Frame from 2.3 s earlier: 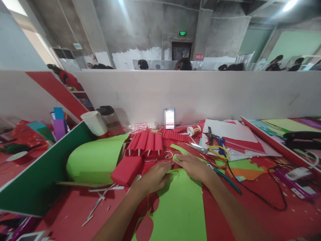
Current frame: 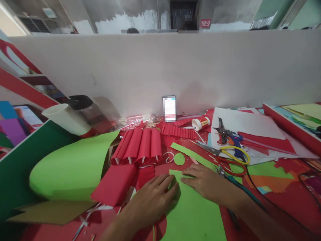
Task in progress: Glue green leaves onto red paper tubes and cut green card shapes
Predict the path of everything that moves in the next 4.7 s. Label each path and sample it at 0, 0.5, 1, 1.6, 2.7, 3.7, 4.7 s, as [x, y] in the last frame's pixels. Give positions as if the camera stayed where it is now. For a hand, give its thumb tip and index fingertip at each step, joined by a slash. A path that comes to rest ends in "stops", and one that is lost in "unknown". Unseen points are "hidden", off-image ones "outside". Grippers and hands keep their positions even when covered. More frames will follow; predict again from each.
left hand: [173, 198]/[178, 190] [177, 197]/[177, 189] [175, 192]/[179, 182] [173, 189]/[176, 183] [168, 188]/[175, 178] [167, 175]/[170, 180] [164, 173]/[173, 174]
right hand: [189, 185]/[180, 184] [187, 184]/[180, 184] [186, 185]/[181, 185] [190, 187]/[186, 187] [190, 187]/[182, 185] stops

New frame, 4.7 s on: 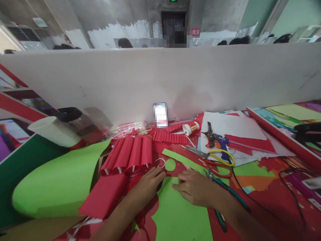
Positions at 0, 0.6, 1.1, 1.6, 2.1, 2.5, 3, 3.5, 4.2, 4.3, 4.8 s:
pink pen: [189, 169] [189, 169] [189, 169] [189, 169] [189, 169] [189, 169] [189, 169] [189, 169] [186, 163] [185, 162] [183, 158]
long green card strip: [185, 161] [185, 161] [185, 161] [185, 161] [185, 161] [185, 161] [185, 161] [185, 161] [185, 161] [176, 156] [180, 148]
left hand: [155, 180]/[165, 180] [157, 178]/[161, 184] [148, 182]/[156, 181] [158, 199]/[168, 193] [161, 204]/[169, 196] [166, 209]/[171, 198] [167, 209]/[172, 198] [168, 208]/[171, 198] [167, 206]/[171, 199] [167, 206]/[171, 199] [171, 211]/[174, 195]
right hand: [179, 191]/[174, 191] [179, 191]/[174, 191] [179, 191]/[173, 191] [181, 191]/[173, 190] [181, 191]/[174, 190] [181, 191]/[173, 189] [195, 162]/[190, 162] [214, 156]/[213, 156] [185, 167]/[186, 166] [185, 167]/[185, 165] [190, 163]/[185, 158]

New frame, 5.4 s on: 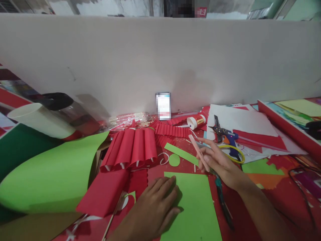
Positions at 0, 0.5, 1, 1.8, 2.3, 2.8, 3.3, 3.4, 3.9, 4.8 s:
pink pen: [199, 152] [191, 159] [193, 160] [182, 158] [186, 155] [183, 167] [180, 181] [181, 184] [191, 184] [192, 186]
small green card circle: hidden [172, 184] hidden hidden hidden [159, 167] [151, 167] stops
small green card circle: [174, 160] [174, 160] [174, 160] [174, 160] [174, 160] [175, 162] [168, 174] [169, 178] [173, 179] [175, 182]
left hand: [177, 207]/[179, 193] [166, 184]/[170, 182] [167, 194]/[176, 191] [165, 190]/[172, 181] [166, 195]/[174, 181] [167, 196]/[162, 168] [161, 195]/[167, 191] [160, 196]/[166, 194] [166, 204]/[167, 195] [170, 197]/[172, 181]
right hand: [204, 156]/[196, 142] [187, 164]/[181, 157] [187, 160]/[185, 164] [183, 162]/[179, 157] [184, 157]/[179, 149] [177, 168]/[171, 159] [178, 178]/[172, 179] [179, 182]/[172, 185] [188, 185]/[175, 183] [188, 188]/[175, 188]

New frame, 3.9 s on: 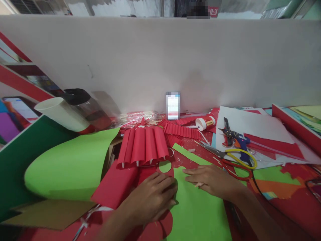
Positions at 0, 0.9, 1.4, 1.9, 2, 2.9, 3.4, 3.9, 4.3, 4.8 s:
pink pen: [199, 185] [200, 187] [201, 188] [206, 151] [200, 153] [201, 167] stops
left hand: [174, 202]/[176, 194] [179, 196]/[181, 181] [184, 205]/[186, 193] [189, 208]/[189, 190] [190, 208]/[189, 190] [190, 208]/[187, 193] [190, 206]/[187, 192] stops
right hand: [196, 186]/[183, 183] [196, 189]/[183, 188] [197, 188]/[184, 190] [202, 157]/[195, 144] [199, 158]/[191, 150] [191, 172]/[188, 174] [192, 174]/[188, 175] [192, 174]/[189, 175] [193, 175]/[191, 177] [193, 176]/[192, 178]

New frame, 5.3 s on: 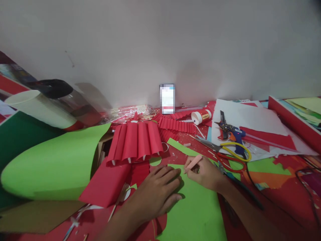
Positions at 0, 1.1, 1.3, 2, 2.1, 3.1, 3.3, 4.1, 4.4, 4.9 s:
pink pen: [194, 163] [193, 165] [192, 167] [192, 168] [192, 167] [192, 168] [191, 170] stops
left hand: [183, 199]/[183, 185] [179, 193]/[183, 184] [179, 194]/[184, 184] [179, 194]/[184, 184] [179, 194]/[184, 184] [167, 186]/[182, 182] stops
right hand: [188, 172]/[187, 174] [188, 175]/[187, 178] [188, 176]/[186, 179] [188, 176]/[187, 181] [188, 176]/[187, 180] [187, 177]/[185, 181] [186, 179]/[183, 182] stops

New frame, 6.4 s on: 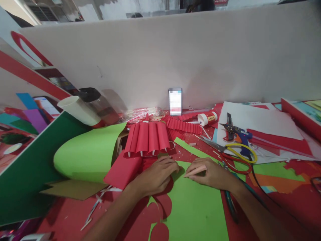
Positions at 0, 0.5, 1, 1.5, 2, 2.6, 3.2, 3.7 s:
pink pen: [196, 171] [193, 173] [194, 173] [192, 173] [192, 173] [193, 174] [201, 162] [190, 158]
left hand: [165, 177]/[178, 177] [165, 177]/[177, 176] [165, 176]/[177, 177] [164, 176]/[176, 175] [164, 175]/[177, 175] [164, 176]/[176, 174] [176, 187]/[182, 180] [190, 198]/[188, 178]
right hand: [188, 179]/[185, 181] [185, 179]/[182, 181] [185, 179]/[180, 180] [184, 177]/[179, 178] [183, 178]/[179, 177] [185, 178]/[179, 177] [194, 167]/[195, 172] [181, 163]/[179, 168]

